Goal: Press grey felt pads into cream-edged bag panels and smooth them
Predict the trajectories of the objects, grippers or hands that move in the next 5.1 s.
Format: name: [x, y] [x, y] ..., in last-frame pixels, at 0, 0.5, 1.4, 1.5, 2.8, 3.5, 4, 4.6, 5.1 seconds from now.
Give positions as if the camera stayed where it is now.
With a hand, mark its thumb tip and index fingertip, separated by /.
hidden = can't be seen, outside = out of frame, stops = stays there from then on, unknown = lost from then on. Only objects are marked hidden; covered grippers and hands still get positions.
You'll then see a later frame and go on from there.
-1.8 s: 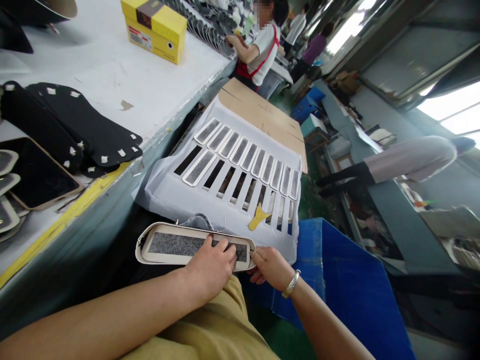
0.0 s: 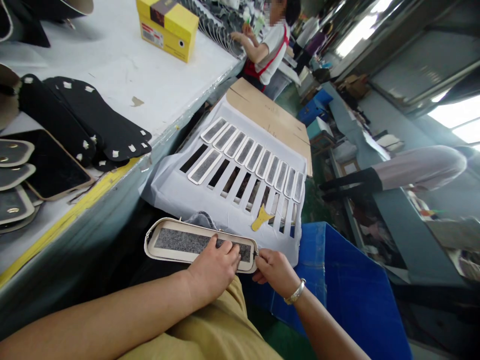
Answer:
black bag with cream-edged grey felt base panel: [201, 247] [200, 247] [200, 247] [201, 246] [200, 245] [204, 246] [206, 251] [213, 246] [216, 248]
left hand: [236, 266]/[240, 258] [236, 266]/[240, 258] [235, 266]/[240, 259] [235, 266]/[240, 258] [236, 265]/[242, 258] [236, 266]/[242, 260] [241, 289]/[254, 246] [154, 229]/[152, 242] [160, 228]/[157, 242]
right hand: [255, 259]/[255, 266] [256, 260]/[255, 267] [257, 264]/[254, 269] [256, 263]/[253, 269] [252, 254]/[256, 263] [259, 244]/[258, 267] [242, 253]/[250, 265] stops

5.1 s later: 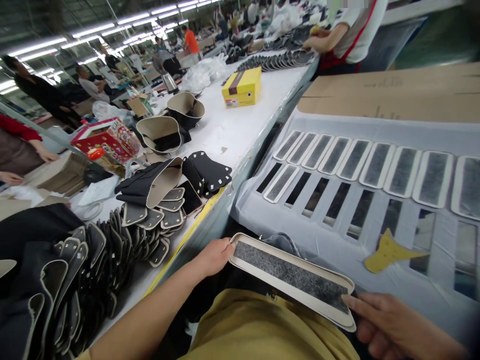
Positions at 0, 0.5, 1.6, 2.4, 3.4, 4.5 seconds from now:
left hand: [235, 242]/[234, 254] [230, 243]/[232, 250] [237, 245]/[238, 251] [235, 251]/[235, 245] [228, 252]/[228, 256] [235, 244]/[235, 256]

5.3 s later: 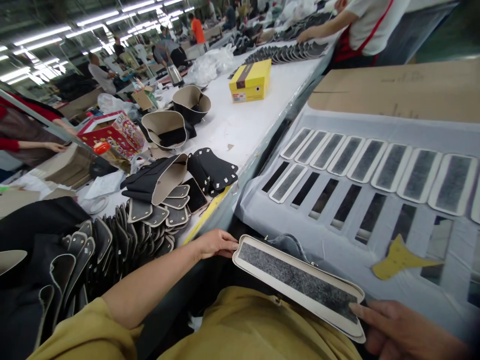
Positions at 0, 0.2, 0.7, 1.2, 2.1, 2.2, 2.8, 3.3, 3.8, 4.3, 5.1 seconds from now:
black bag with cream-edged grey felt base panel: [296, 281] [296, 285] [294, 283] [292, 283] [294, 282] [293, 284] [280, 278] [283, 280] [289, 284] [287, 283] [290, 291]
left hand: [240, 247]/[239, 247] [243, 248]/[239, 249] [241, 248]/[235, 247] [243, 247]/[236, 249] [238, 250]/[233, 250] [240, 253]/[234, 249] [242, 254]/[242, 242] [245, 257]/[251, 242] [253, 245]/[261, 230] [255, 247]/[260, 244] [248, 253]/[250, 259]
right hand: [341, 303]/[356, 329] [340, 307]/[356, 330] [349, 304]/[360, 331] [340, 303]/[358, 329] [343, 303]/[357, 331] [343, 302]/[357, 331] [348, 306]/[359, 328] [354, 318]/[358, 325] [363, 292]/[356, 274] [351, 290]/[349, 295] [351, 296]/[356, 308]

